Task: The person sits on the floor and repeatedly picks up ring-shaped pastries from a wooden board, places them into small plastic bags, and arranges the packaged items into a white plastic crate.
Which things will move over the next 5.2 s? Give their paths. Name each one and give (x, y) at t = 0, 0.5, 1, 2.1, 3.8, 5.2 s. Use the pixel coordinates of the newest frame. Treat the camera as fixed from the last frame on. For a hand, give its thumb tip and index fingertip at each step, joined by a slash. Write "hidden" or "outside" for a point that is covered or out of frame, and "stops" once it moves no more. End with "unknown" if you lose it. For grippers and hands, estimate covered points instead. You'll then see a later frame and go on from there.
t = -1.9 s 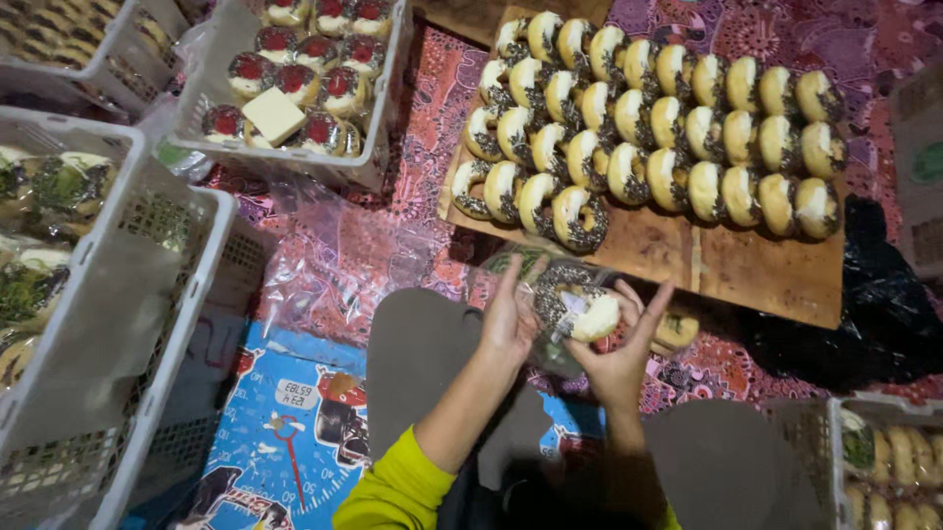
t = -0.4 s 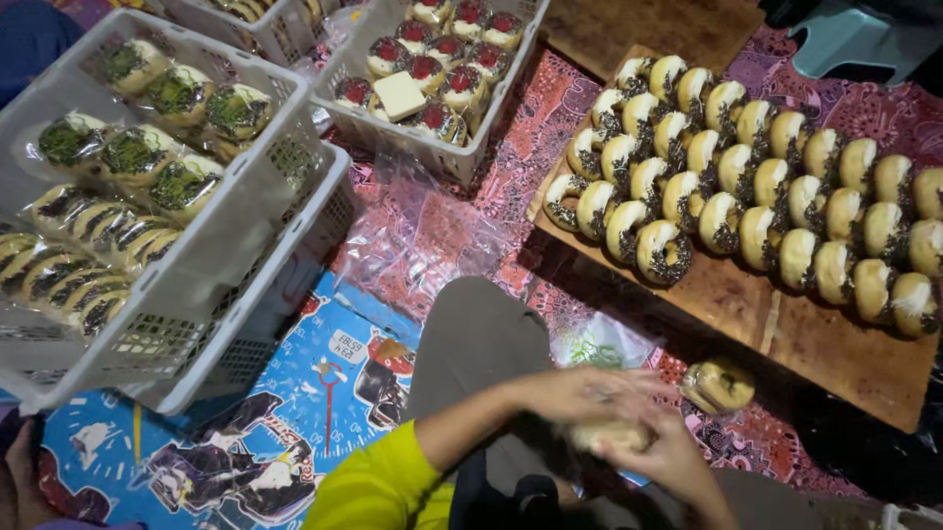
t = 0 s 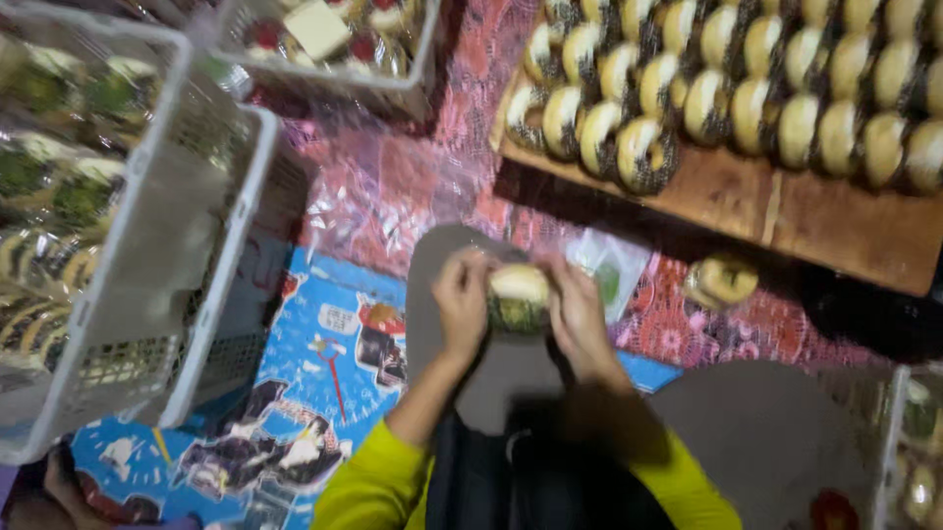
ring donut with cream and chocolate sprinkles: (517, 297) (527, 310) (702, 306) outside hidden outside
ring donut with cream and chocolate sprinkles: (645, 155) (645, 155) (645, 155) (645, 155) (645, 155) (677, 262)
small clear bag with green logo: (517, 302) (524, 311) (689, 308) outside hidden hidden
small clear bag with green logo: hidden hidden hidden hidden (588, 286) (631, 243)
left hand: (479, 262)/(487, 259) (501, 319)/(502, 316) (702, 303)/(681, 304) (545, 334)/(552, 338) (575, 274)/(564, 215) (584, 208)/(606, 208)
right hand: (559, 259)/(539, 258) (556, 321)/(558, 315) (706, 321)/(714, 319) outside (581, 278)/(586, 275) (655, 295)/(793, 255)

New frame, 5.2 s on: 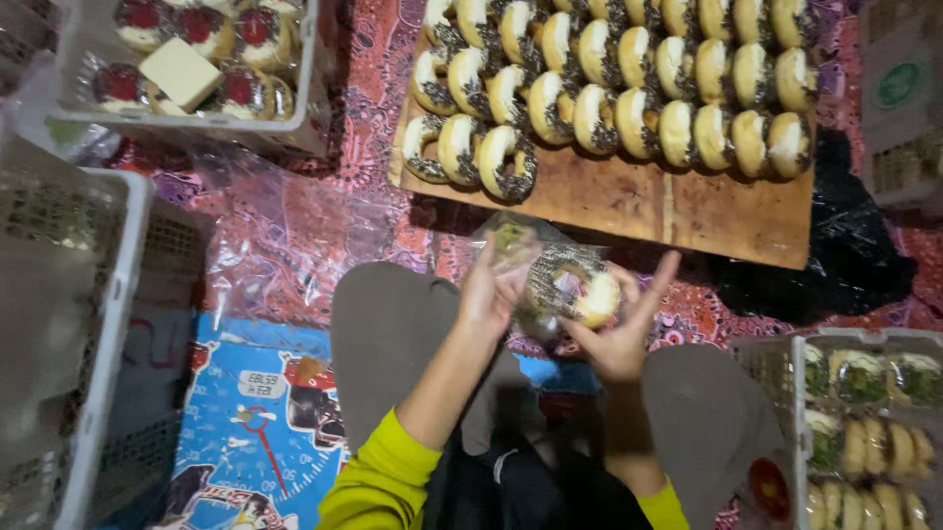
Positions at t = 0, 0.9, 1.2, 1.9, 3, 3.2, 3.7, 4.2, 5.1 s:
ring donut with cream and chocolate sprinkles: (575, 291) (549, 371) (516, 418) (342, 304) (612, 277) (612, 277) (612, 277) hidden hidden
ring donut with cream and chocolate sprinkles: (507, 162) (507, 162) (507, 162) (507, 162) (507, 162) (507, 162) (573, 183) (549, 275) (561, 369)
small clear bag with green logo: (533, 268) (549, 360) (525, 407) (351, 300) (622, 283) (622, 283) hidden hidden hidden
small clear bag with green logo: hidden hidden hidden hidden (530, 304) (482, 285) (379, 277) (510, 253) (561, 354)
left hand: (487, 232)/(510, 226) (531, 293)/(548, 291) (526, 391)/(538, 377) (357, 332)/(354, 329) (508, 307)/(494, 251) (473, 277)/(481, 271) (372, 263)/(393, 253) (459, 225)/(490, 216) (535, 304)/(552, 307)
right hand: (567, 313)/(681, 255) (590, 306)/(582, 285) (601, 326)/(611, 263) (429, 303)/(425, 303) (518, 302)/(522, 305) (497, 325)/(489, 296) (577, 224)/(657, 177) (534, 292)/(654, 235) (590, 326)/(585, 299)

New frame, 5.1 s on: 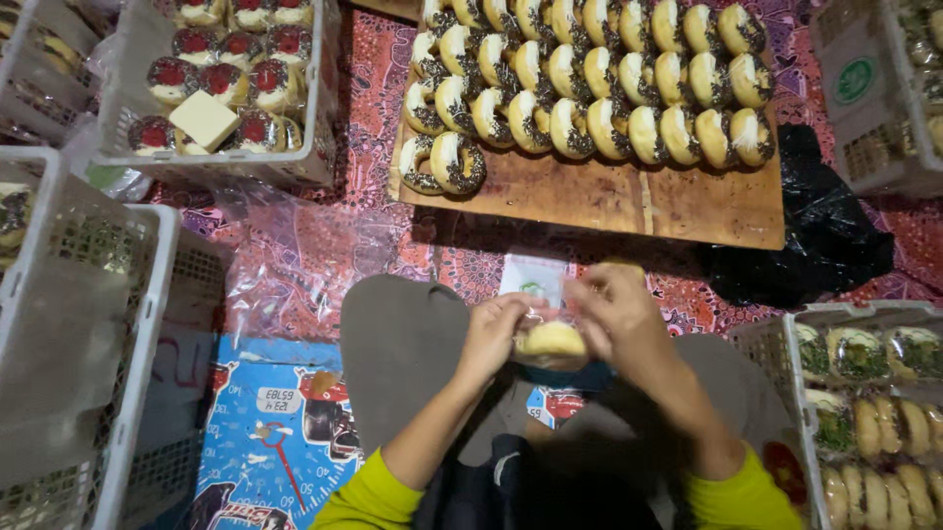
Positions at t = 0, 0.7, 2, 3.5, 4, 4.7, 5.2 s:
ring donut with cream and chocolate sprinkles: (551, 343) (515, 398) (624, 284) stops
ring donut with cream and chocolate sprinkles: (457, 163) (457, 163) (457, 163) (506, 259) (527, 278) (549, 385) (483, 358)
small clear bag with green logo: (551, 333) (515, 401) (628, 285) stops
small clear bag with green logo: hidden hidden (531, 325) (493, 261) (526, 279) (545, 384) (481, 363)
left hand: (530, 304)/(547, 307) (467, 335)/(508, 330) (513, 333)/(513, 269) (451, 240)/(468, 232) (509, 260)/(507, 248) (544, 380)/(552, 370) (448, 345)/(449, 339)
right hand: (581, 315)/(573, 290) (516, 373)/(503, 359) (513, 292)/(522, 286) (502, 295)/(596, 225) (560, 292)/(611, 252) (609, 346)/(606, 317) (514, 331)/(502, 330)

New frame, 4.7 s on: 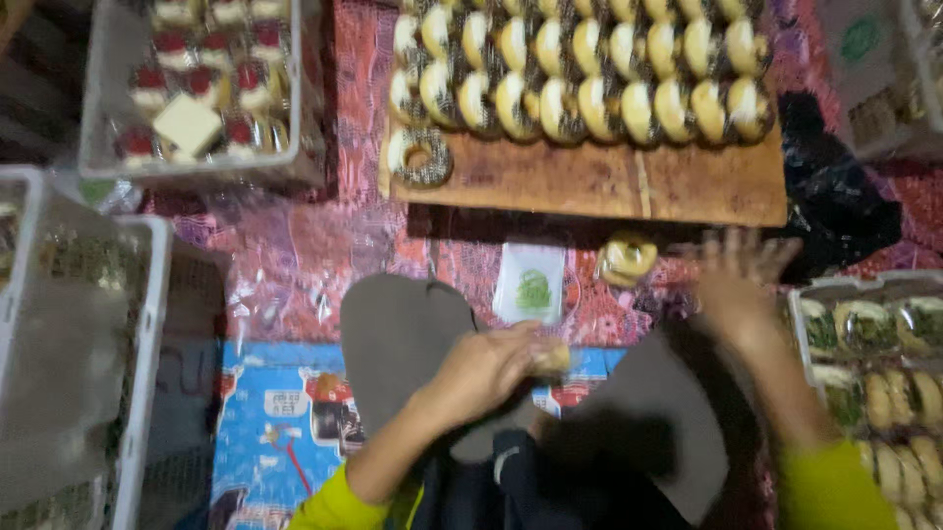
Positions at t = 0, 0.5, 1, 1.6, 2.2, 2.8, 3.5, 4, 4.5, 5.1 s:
ring donut with cream and chocolate sprinkles: (628, 259) (628, 259) (628, 259) (704, 453) (855, 509) (891, 402) stops
ring donut with cream and chocolate sprinkles: (547, 358) (484, 331) (579, 292) (724, 414) (871, 517) (864, 472) stops
ring donut with cream and chocolate sprinkles: (420, 158) (420, 158) (420, 158) (420, 158) (420, 158) (420, 158) (420, 158) (420, 158) (420, 158) (459, 183)
small clear bag with green logo: (547, 358) (484, 340) (572, 300) (642, 427) (787, 520) (796, 492) hidden hidden hidden hidden
small clear bag with green logo: hidden hidden hidden hidden hidden hidden (518, 306) (524, 306) (325, 298) (390, 266)
left hand: (542, 353)/(550, 343) (447, 324)/(449, 318) (536, 306)/(533, 294) (655, 388)/(670, 417) (672, 422)/(679, 446) (516, 353)/(519, 353) (511, 327)/(504, 267) (515, 309)/(515, 253) (331, 281)/(341, 273) (373, 269)/(392, 249)
right hand: (609, 316)/(606, 288) (513, 307)/(502, 307) (583, 312)/(588, 298) (757, 514)/(782, 428) (849, 516)/(864, 488) outside (509, 288)/(510, 273) (517, 279)/(538, 282) (397, 225)/(424, 173) (444, 217)/(519, 185)

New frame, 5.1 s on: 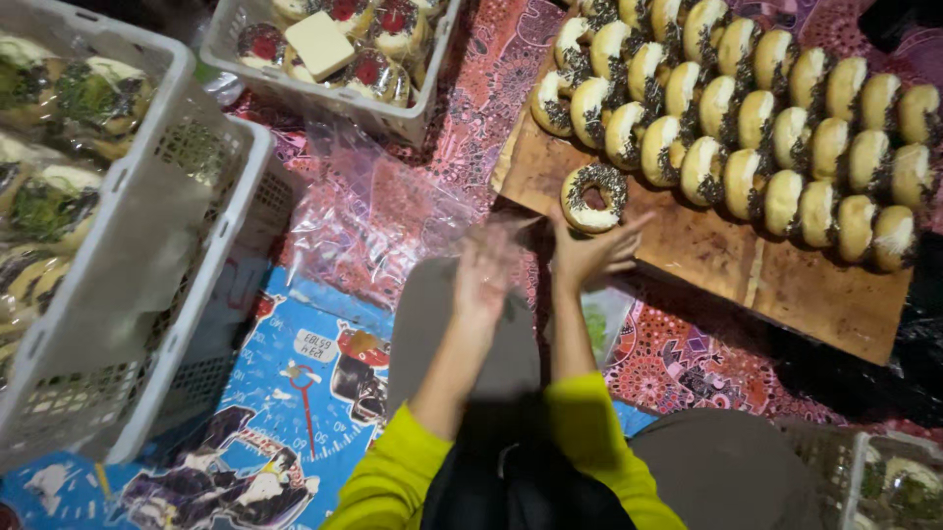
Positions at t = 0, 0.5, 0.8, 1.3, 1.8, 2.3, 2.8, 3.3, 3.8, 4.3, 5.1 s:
ring donut with cream and chocolate sprinkles: (594, 197) (608, 308) (613, 303) (647, 433) (587, 439) (459, 347) (702, 342) (709, 350) stops
ring donut with cream and chocolate sprinkles: (893, 237) (893, 237) (893, 237) (893, 237) (893, 237) (893, 237) (893, 237) (893, 237) (911, 244) (902, 327) (694, 323)
small clear bag with green logo: (494, 253) (578, 285) (617, 306) (654, 443) (590, 447) (459, 348) (703, 342) (709, 350) stops
small clear bag with green logo: hidden hidden hidden hidden hidden hidden (603, 335) (609, 331) (599, 330) (656, 318) (700, 322)
left hand: (462, 245)/(485, 232) (577, 272)/(569, 260) (608, 289)/(607, 276) (633, 391)/(633, 392) (552, 388)/(596, 374) (433, 365)/(430, 357) (578, 342)/(592, 285) (579, 315)/(570, 267) (569, 293)/(590, 292) (617, 281)/(646, 288) (680, 313)/(691, 313)
right hand: (556, 223)/(650, 222) (591, 335)/(708, 282) (649, 344)/(709, 302) (667, 382)/(671, 364) (588, 411)/(586, 394) (491, 346)/(492, 347) (686, 336)/(712, 330) (603, 325)/(606, 326) (902, 233)/outside (849, 330)/outside (710, 376)/(878, 358)

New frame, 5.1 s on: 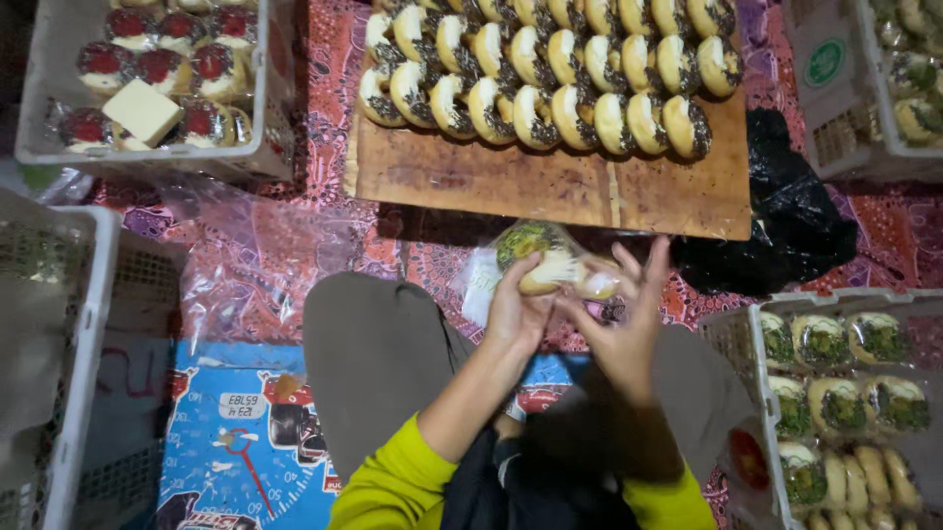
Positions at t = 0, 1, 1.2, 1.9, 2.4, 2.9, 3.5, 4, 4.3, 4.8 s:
ring donut with cream and chocolate sprinkles: (539, 259) (530, 374) (453, 354) (581, 278) (614, 262) stops
ring donut with cream and chocolate sprinkles: (685, 127) (685, 127) (685, 127) (685, 127) (685, 127) (685, 127) (722, 166) (577, 251) (537, 219) (540, 321)
small clear bag with green logo: (536, 256) (531, 378) (456, 357) (581, 278) (614, 262) stops
small clear bag with green logo: hidden hidden hidden (507, 298) (515, 316) (475, 293) (475, 284) (548, 242) (532, 212) (539, 312)
left hand: (535, 255)/(549, 253) (523, 357)/(553, 330) (447, 319)/(458, 319) (479, 349)/(461, 310) (503, 317)/(500, 267) (458, 267)/(482, 269) (449, 270)/(468, 260) (511, 222)/(527, 217) (524, 225)/(531, 219) (518, 267)/(534, 261)
right hand: (557, 300)/(662, 235) (544, 376)/(528, 354) (496, 317)/(486, 313) (586, 301)/(602, 289) (495, 279)/(504, 269) (649, 215)/(703, 197) (687, 200)/(796, 173) (570, 287)/(671, 211) (533, 266)/(639, 192) (571, 271)/(564, 255)

